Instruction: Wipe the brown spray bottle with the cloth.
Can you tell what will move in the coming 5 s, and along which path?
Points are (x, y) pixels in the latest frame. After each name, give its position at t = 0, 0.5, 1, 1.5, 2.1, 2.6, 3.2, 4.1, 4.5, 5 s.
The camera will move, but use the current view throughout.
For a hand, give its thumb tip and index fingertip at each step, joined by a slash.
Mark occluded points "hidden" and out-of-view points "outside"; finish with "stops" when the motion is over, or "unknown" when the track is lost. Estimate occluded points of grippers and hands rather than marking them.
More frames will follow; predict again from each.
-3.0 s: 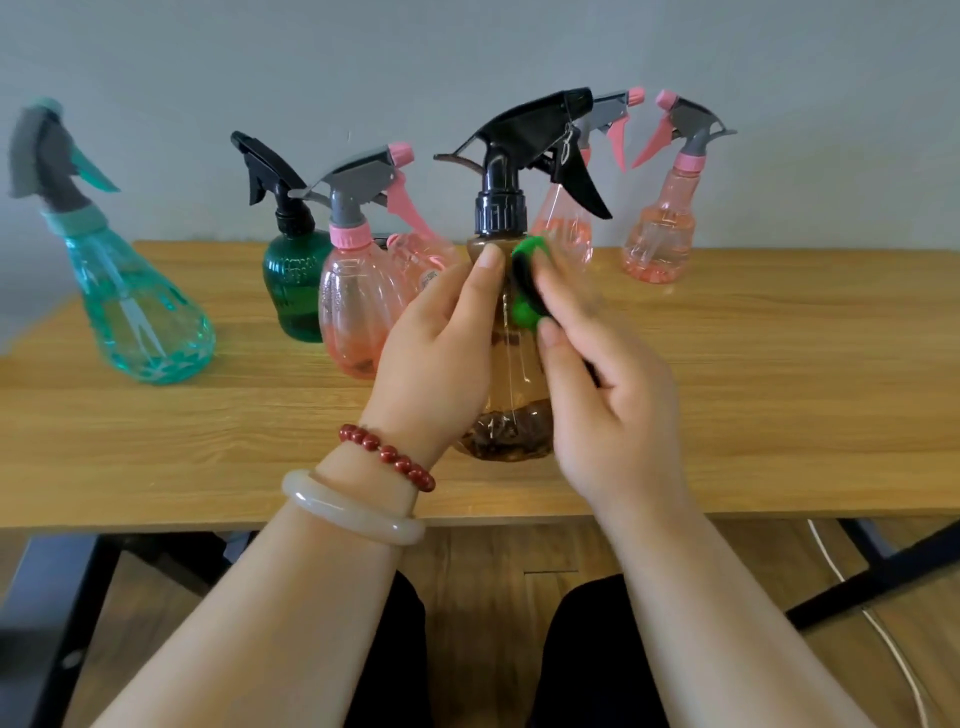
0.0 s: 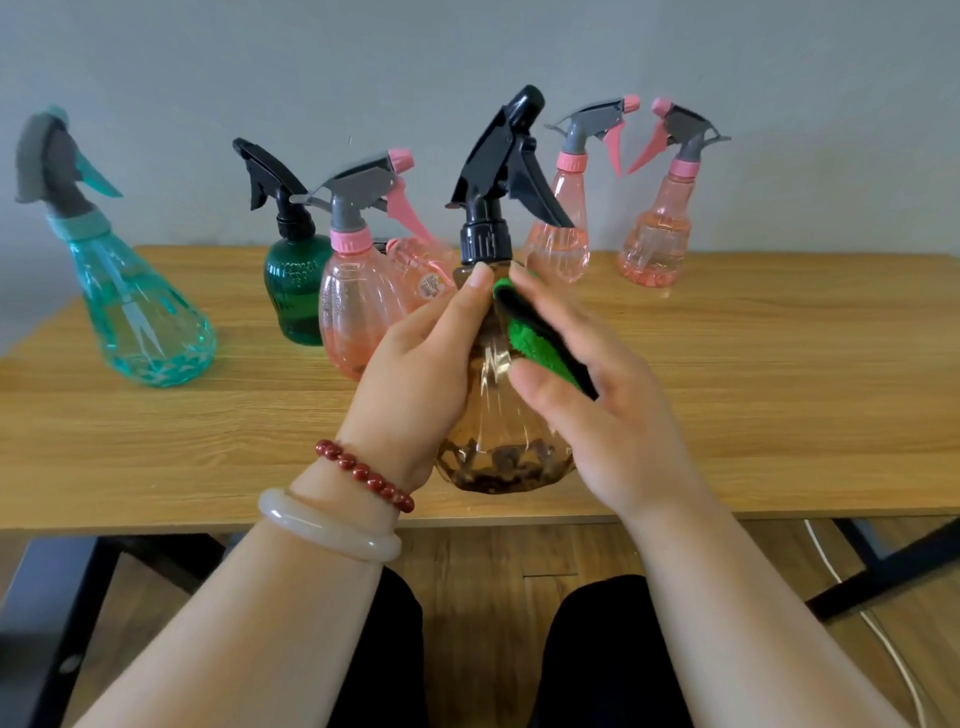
brown spray bottle: (497, 338) (494, 305) (506, 351) (528, 331) (505, 305) (511, 290) (542, 321) (530, 330) (528, 336) (527, 294)
green and black cloth: hidden (556, 336) (515, 298) (531, 264) (532, 272) (597, 326) (547, 266) (517, 268) (524, 282) (579, 303)
left hand: (492, 263)/(510, 290) (498, 263)/(500, 308) (524, 306)/(529, 294) (535, 321)/(550, 310) (501, 298)/(521, 285) (503, 275)/(506, 290) (529, 328)/(556, 326) (524, 314)/(545, 311) (533, 334)/(546, 323) (517, 296)/(532, 296)

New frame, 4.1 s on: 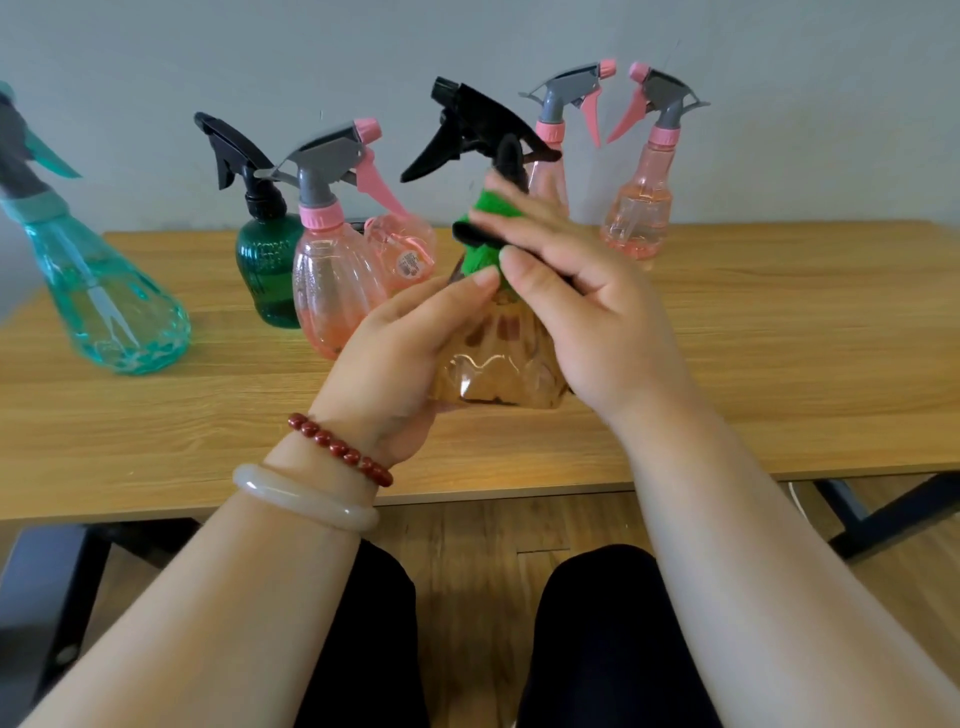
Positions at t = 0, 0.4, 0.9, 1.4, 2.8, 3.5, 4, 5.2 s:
brown spray bottle: (502, 300) (502, 307) (499, 264) (471, 256) (468, 256) (499, 238) (485, 247) (494, 223)
green and black cloth: (487, 237) (495, 251) (550, 271) (521, 264) (537, 286) (582, 260) (553, 281) (566, 255)
left hand: (494, 283)/(519, 282) (505, 304)/(521, 294) (486, 264)/(505, 267) (496, 268)/(518, 288) (489, 258)/(508, 287) (574, 286)/(503, 228) (539, 258)/(461, 215) (565, 269)/(500, 221)
right hand: (502, 262)/(471, 216) (515, 269)/(483, 230) (553, 266)/(528, 221) (531, 277)/(515, 224) (551, 295)/(545, 261) (601, 261)/(597, 215) (561, 299)/(558, 244) (591, 268)/(586, 209)

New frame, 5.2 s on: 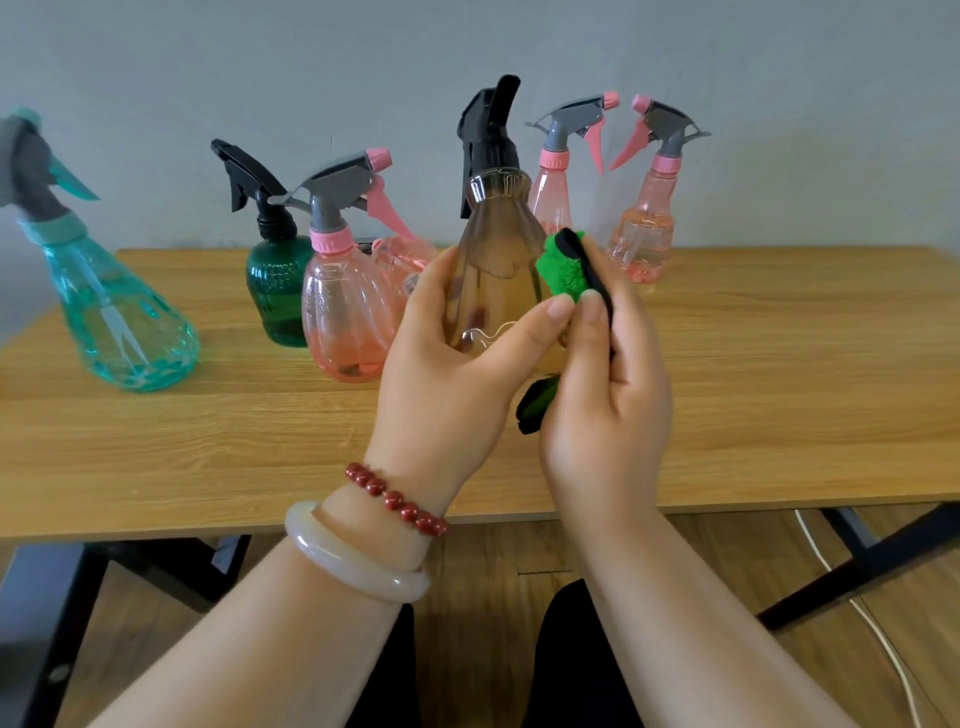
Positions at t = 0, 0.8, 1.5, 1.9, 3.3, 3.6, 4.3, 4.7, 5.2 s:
brown spray bottle: (499, 252) (498, 269) (522, 264) (505, 261) (505, 259) (510, 272) (507, 268) (518, 263) (524, 251)
green and black cloth: (570, 285) (579, 308) (593, 295) (564, 315) (580, 314) (572, 306) (571, 308) (581, 309) (595, 285)
left hand: (569, 299)/(506, 250) (545, 296)/(497, 265) (564, 311)/(516, 218) (548, 301)/(488, 224) (528, 291)/(468, 219) (584, 317)/(492, 235) (553, 318)/(475, 231) (538, 325)/(481, 241) (557, 303)/(496, 218)
right hand: (594, 298)/(589, 241) (606, 301)/(583, 261) (593, 287)/(583, 249) (585, 310)/(579, 247) (598, 291)/(576, 263) (591, 310)/(584, 249) (591, 281)/(568, 229) (586, 271)/(549, 237) (603, 288)/(600, 225)

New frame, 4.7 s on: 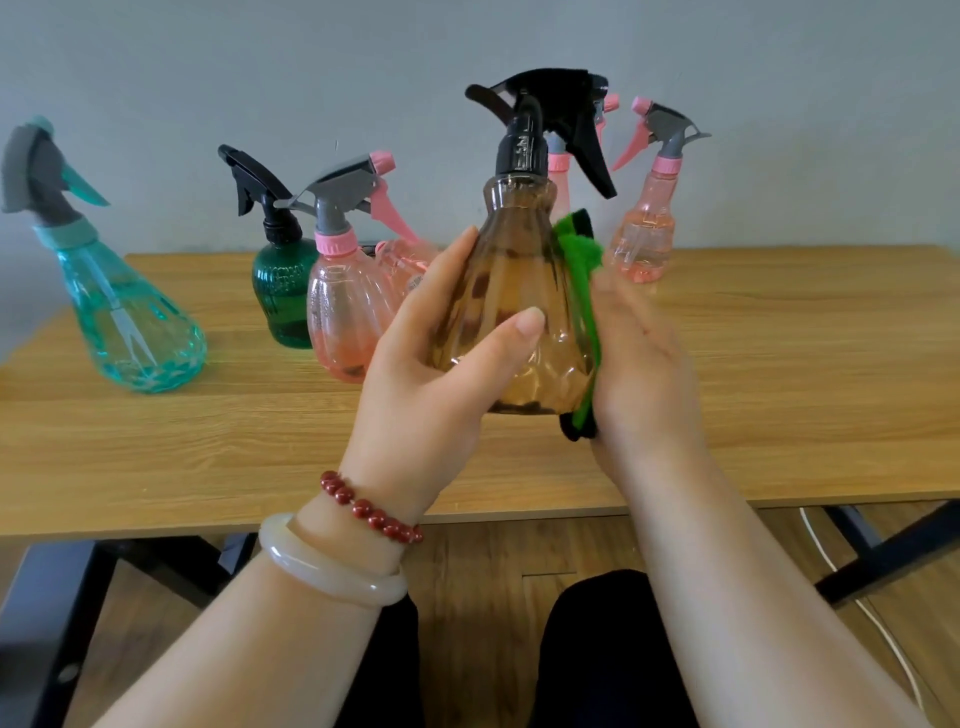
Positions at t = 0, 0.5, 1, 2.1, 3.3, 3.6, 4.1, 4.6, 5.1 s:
brown spray bottle: (519, 263) (525, 251) (505, 247) (517, 242) (529, 306) (533, 292) (520, 291) (522, 292) (515, 306)
green and black cloth: (582, 308) (595, 283) (563, 276) (595, 308) (604, 282) (605, 257) (564, 263) (565, 261) (565, 283)
left hand: (539, 323)/(483, 241) (557, 301)/(498, 218) (540, 299)/(465, 226) (527, 295)/(483, 227) (559, 404)/(564, 223) (575, 389)/(552, 207) (595, 382)/(560, 206) (607, 349)/(560, 206) (597, 369)/(561, 226)
right hand: (586, 270)/(550, 237) (603, 286)/(600, 225) (570, 269)/(552, 213) (603, 292)/(591, 242) (643, 246)/(608, 208) (610, 259)/(614, 175) (575, 286)/(564, 211) (574, 272)/(565, 200) (563, 272)/(548, 216)

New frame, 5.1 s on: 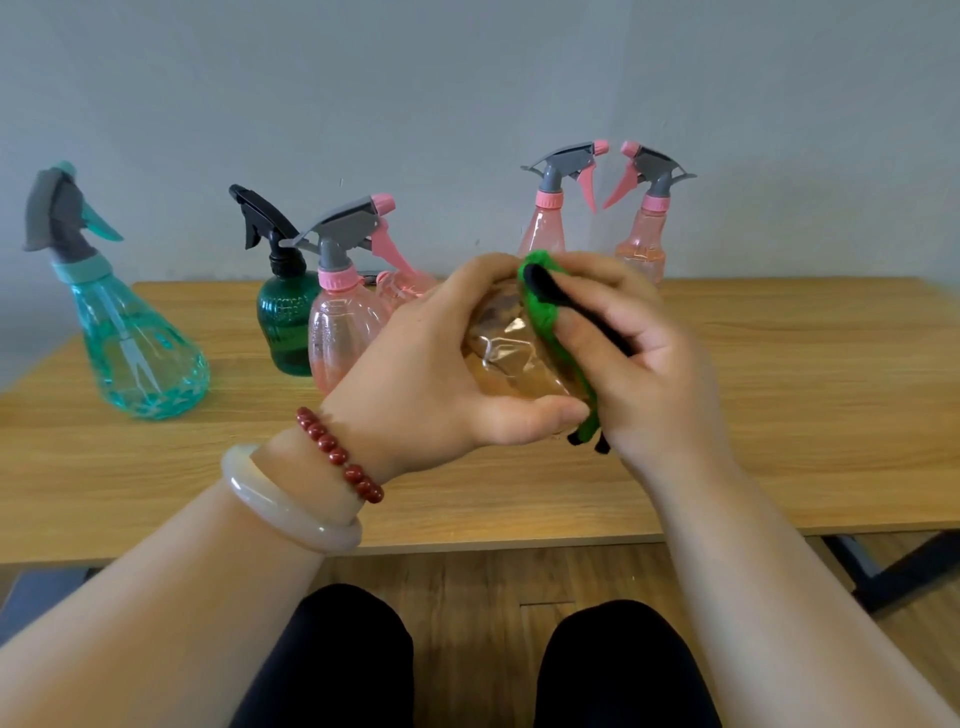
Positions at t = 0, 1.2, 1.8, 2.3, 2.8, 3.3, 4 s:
brown spray bottle: (507, 345) (487, 356) (494, 360) (467, 356) (463, 359) (455, 354) (453, 343)
green and black cloth: (555, 323) (541, 343) (550, 331) (532, 360) (534, 341) (525, 353) (535, 344)
left hand: (584, 406)/(551, 271) (568, 416)/(514, 283) (573, 420)/(512, 282) (555, 409)/(491, 279) (493, 297)/(484, 261) (479, 290)/(470, 262) (482, 294)/(453, 253)
right hand: (553, 312)/(538, 262) (529, 316)/(507, 284) (540, 293)/(521, 271) (522, 340)/(498, 304) (541, 335)/(520, 299) (555, 325)/(519, 282) (503, 328)/(515, 284)

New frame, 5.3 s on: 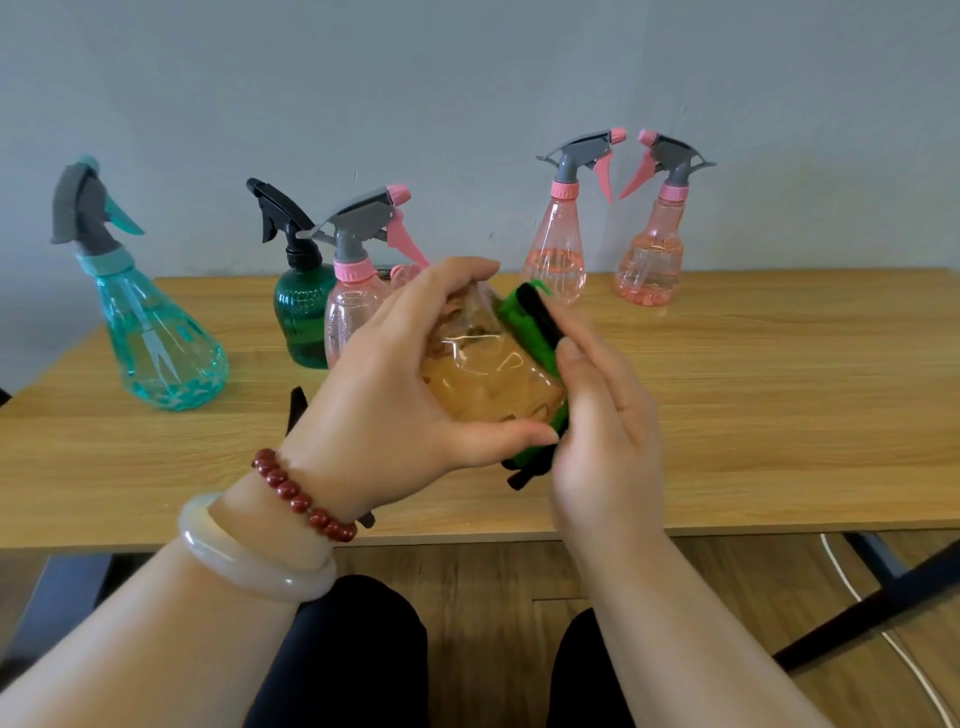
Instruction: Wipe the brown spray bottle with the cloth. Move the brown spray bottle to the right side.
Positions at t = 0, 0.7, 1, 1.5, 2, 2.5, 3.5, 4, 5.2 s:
brown spray bottle: (462, 375) (465, 386) (469, 397) (462, 387) (467, 392) (471, 355) (468, 323) (489, 334) (506, 294)
green and black cloth: (538, 345) (539, 356) (543, 342) (521, 356) (574, 347) (577, 357) (599, 395) (618, 363) (608, 389)
left hand: (554, 441)/(505, 268) (558, 455)/(504, 268) (555, 484)/(501, 288) (546, 457)/(484, 282) (537, 480)/(512, 293) (547, 455)/(482, 260) (521, 322)/(496, 309) (537, 390)/(494, 308) (529, 333)/(476, 274)
right hand: (560, 346)/(531, 291) (545, 352)/(516, 303) (550, 319)/(524, 269) (537, 371)/(519, 312) (534, 349)/(548, 260) (490, 380)/(534, 272) (541, 379)/(572, 307) (578, 336)/(588, 300) (571, 300)/(600, 271)

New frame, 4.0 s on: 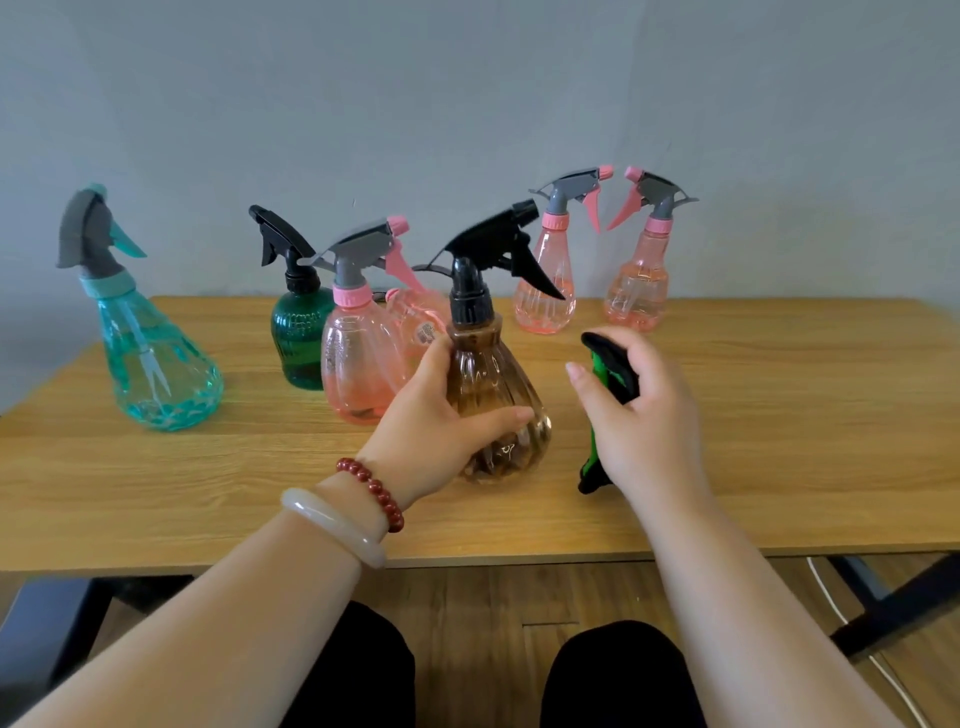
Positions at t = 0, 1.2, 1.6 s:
brown spray bottle: (483, 360) (499, 320) (494, 309)
green and black cloth: (606, 390) (597, 413) (597, 413)
left hand: (528, 415)/(488, 335) (521, 358)/(470, 300) (514, 343)/(469, 297)
right hand: (568, 363)/(577, 329) (562, 327)/(590, 299) (558, 262)/(573, 231)

